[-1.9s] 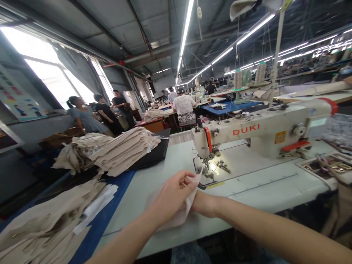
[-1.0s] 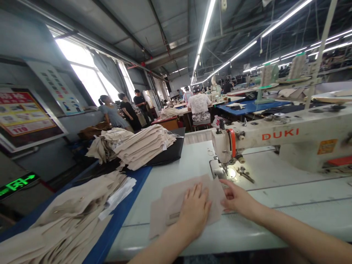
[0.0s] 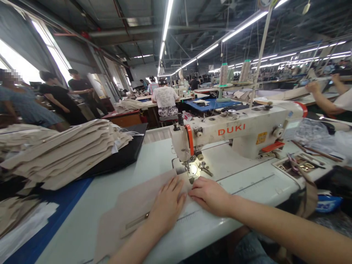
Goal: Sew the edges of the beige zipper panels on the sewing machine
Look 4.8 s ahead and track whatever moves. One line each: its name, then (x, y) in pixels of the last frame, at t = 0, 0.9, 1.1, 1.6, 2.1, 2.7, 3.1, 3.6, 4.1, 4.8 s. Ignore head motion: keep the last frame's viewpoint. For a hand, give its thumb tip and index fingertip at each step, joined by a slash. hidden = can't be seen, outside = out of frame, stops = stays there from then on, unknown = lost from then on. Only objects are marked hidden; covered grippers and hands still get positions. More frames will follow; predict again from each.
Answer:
beige zipper panel: (142, 218) (142, 217) (142, 217) (142, 217) (142, 217) (142, 217) (142, 217) (142, 217) (142, 217) (142, 210)
white fabric label: hidden hidden hidden hidden hidden hidden outside (138, 222) (178, 198) hidden
left hand: (182, 194)/(182, 182) (20, 242)/(28, 236) (32, 229)/(37, 227) (31, 241)/(39, 234) outside/(16, 257) unknown
right hand: (190, 197)/(188, 199) (193, 199)/(189, 200) (193, 198)/(189, 199) (194, 198)/(190, 199) (193, 198)/(189, 200) (193, 198)/(189, 201) (193, 198)/(190, 200) (183, 197)/(178, 196) (175, 201)/(180, 194) (192, 197)/(186, 195)

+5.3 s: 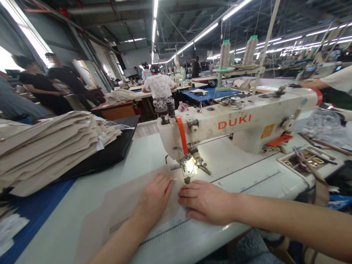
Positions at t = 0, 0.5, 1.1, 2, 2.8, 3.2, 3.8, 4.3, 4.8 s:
beige zipper panel: (129, 219) (133, 209) (135, 203) (138, 197) (134, 207) (132, 210) (138, 198) stops
left hand: (171, 181)/(175, 183) (174, 183)/(180, 184) (174, 185)/(182, 184) (172, 185)/(182, 184) (174, 187)/(183, 184) (176, 193)/(182, 181) (180, 185)/(184, 175) stops
right hand: (185, 218)/(179, 206) (187, 204)/(185, 202) (189, 204)/(187, 205) (190, 204)/(189, 205) (186, 187)/(184, 185) (186, 187)/(183, 184) (186, 179)/(186, 179) stops

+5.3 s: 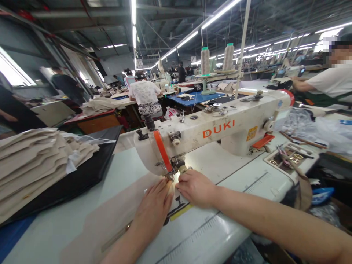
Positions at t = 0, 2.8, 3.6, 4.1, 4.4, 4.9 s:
right hand: (177, 189)/(180, 191) (181, 201)/(181, 204) (123, 237)/(124, 257) (131, 252)/(142, 235) (155, 226)/(161, 217) (169, 232)/(167, 217)

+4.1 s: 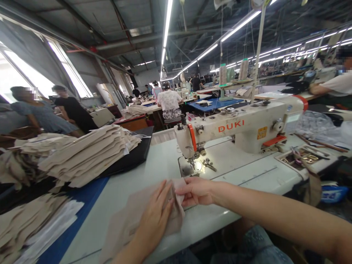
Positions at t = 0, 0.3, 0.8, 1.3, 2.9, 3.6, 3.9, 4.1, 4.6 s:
beige zipper panel: (143, 219) (151, 210) (151, 209) (152, 207) (155, 204) stops
white fabric label: hidden hidden hidden hidden (38, 238) (186, 197) (194, 199) (194, 196) (188, 179)
left hand: (168, 200)/(170, 185) (178, 198)/(175, 184) (177, 193)/(177, 181) (194, 194)/(191, 177) (32, 233)/(34, 239) (179, 205)/(184, 202) (186, 209)/(193, 203) (192, 205)/(197, 204) (183, 184)/(188, 182)
right hand: (171, 194)/(175, 189) (182, 189)/(186, 185) (191, 196)/(189, 188) (196, 187)/(196, 190) (196, 190)/(194, 192) (180, 197)/(183, 196) (187, 200)/(192, 199) (186, 196)/(190, 196) (194, 177)/(191, 179)

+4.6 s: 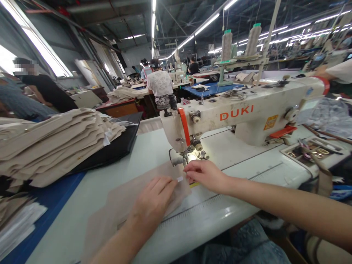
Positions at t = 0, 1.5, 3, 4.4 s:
beige zipper panel: (135, 211) (143, 198) (142, 194) (145, 185)
white fabric label: (179, 179) (184, 178) (163, 173) (164, 166)
left hand: (173, 187)/(179, 182) (177, 180)/(184, 179) (185, 180)/(186, 169) (185, 174)/(187, 164)
right hand: (187, 175)/(183, 177) (189, 201)/(188, 199) (189, 172)/(189, 173) (190, 168)/(192, 170)

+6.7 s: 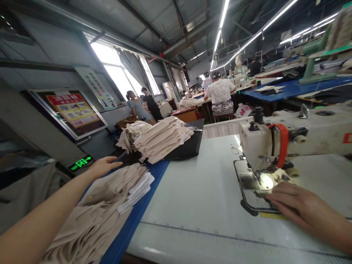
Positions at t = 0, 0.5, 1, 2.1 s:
beige zipper panel: hidden (118, 185) (97, 187) (200, 229)
right hand: (274, 202)/(265, 202) (273, 201)/(266, 202) (273, 201)/(267, 202) (272, 194)/(272, 200)

